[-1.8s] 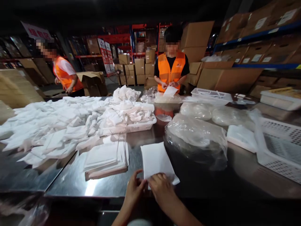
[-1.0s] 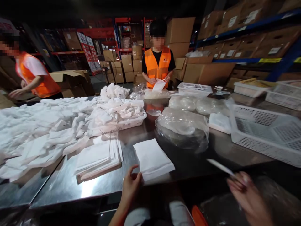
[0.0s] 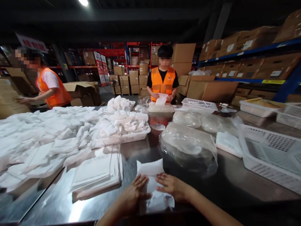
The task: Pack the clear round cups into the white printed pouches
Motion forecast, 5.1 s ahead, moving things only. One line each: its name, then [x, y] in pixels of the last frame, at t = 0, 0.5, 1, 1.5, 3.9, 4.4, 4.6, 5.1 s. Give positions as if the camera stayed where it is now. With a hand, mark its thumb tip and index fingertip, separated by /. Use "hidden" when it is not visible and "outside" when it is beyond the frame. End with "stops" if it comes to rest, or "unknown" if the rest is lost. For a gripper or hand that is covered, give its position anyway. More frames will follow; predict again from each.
white printed pouch: [153, 183] [152, 168] [153, 178] [152, 179] hidden hidden hidden hidden
white printed pouch: [92, 171] [92, 171] [92, 171] [92, 171] [98, 165] [102, 162] [101, 160] [106, 144]
clear round cup: hidden hidden hidden hidden hidden [131, 153] [112, 156] [118, 155]
left hand: [141, 203]/[153, 195] [142, 180]/[147, 180] [139, 173]/[141, 181] [135, 172]/[137, 170] [94, 167]/[95, 169] [90, 160]/[92, 158] [87, 159]/[88, 159] [101, 161]/[101, 156]
right hand: [164, 194]/[154, 189] [167, 179]/[161, 181] [163, 170]/[165, 181] [161, 170]/[162, 179] [189, 146]/[186, 148] [127, 160]/[125, 160] [106, 170]/[108, 171] [116, 162]/[115, 164]

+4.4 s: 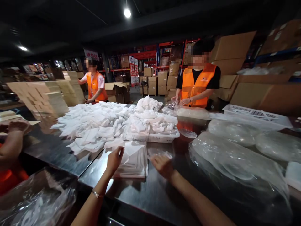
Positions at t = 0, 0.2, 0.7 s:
white printed pouch: [130, 154] [130, 153] [136, 140]
clear round cup: [157, 154] [139, 152] [144, 152]
left hand: [122, 150]/[123, 149] [120, 149]/[121, 149] [132, 153]/[132, 149]
right hand: [153, 160]/[151, 159] [133, 163]/[134, 164] [142, 158]/[141, 161]

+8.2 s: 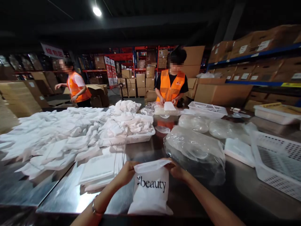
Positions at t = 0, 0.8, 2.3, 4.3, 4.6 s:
white printed pouch: [151, 188] [153, 181] [155, 186] hidden hidden
left hand: [139, 171]/[145, 174] [146, 194]/[151, 195] [155, 186]/[161, 178] unknown
right hand: [161, 163]/[157, 170] [169, 189]/[162, 192] [165, 177]/[165, 177] unknown

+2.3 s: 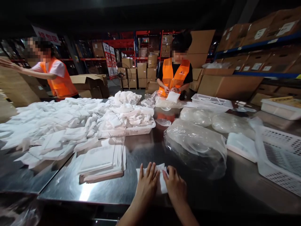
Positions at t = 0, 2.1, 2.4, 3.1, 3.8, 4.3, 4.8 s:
white printed pouch: [98, 159] hidden hidden [108, 135] [108, 141] [117, 132] [112, 159]
clear round cup: hidden hidden hidden [188, 166] [126, 137] [128, 139] [148, 142]

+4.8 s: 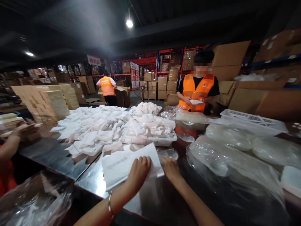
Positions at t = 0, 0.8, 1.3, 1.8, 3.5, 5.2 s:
white printed pouch: [133, 165] [161, 199] [160, 194] [160, 195] [176, 176] [166, 172]
clear round cup: [168, 155] [176, 188] [175, 189] [175, 189] hidden hidden
clear round cup: hidden [185, 185] [198, 194] hidden hidden hidden
left hand: [144, 164]/[148, 159] [159, 208]/[158, 205] [150, 203]/[156, 206] [148, 203]/[155, 207] [164, 182]/[163, 179] unknown
right hand: [165, 163]/[159, 164] [190, 203]/[176, 186] [204, 189]/[197, 186] unknown

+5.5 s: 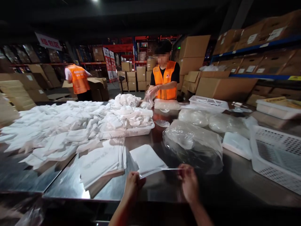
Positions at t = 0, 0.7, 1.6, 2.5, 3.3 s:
white printed pouch: [148, 160] [153, 172] [155, 158] [155, 171] [154, 173]
left hand: [141, 172]/[137, 179] [142, 177]/[154, 174] [147, 167]/[154, 166] [144, 179]/[151, 179] [137, 168]/[140, 174]
right hand: [190, 172]/[184, 173] [195, 189]/[189, 178] [166, 164]/[166, 169] [167, 190]/[159, 184] [164, 167]/[166, 174]

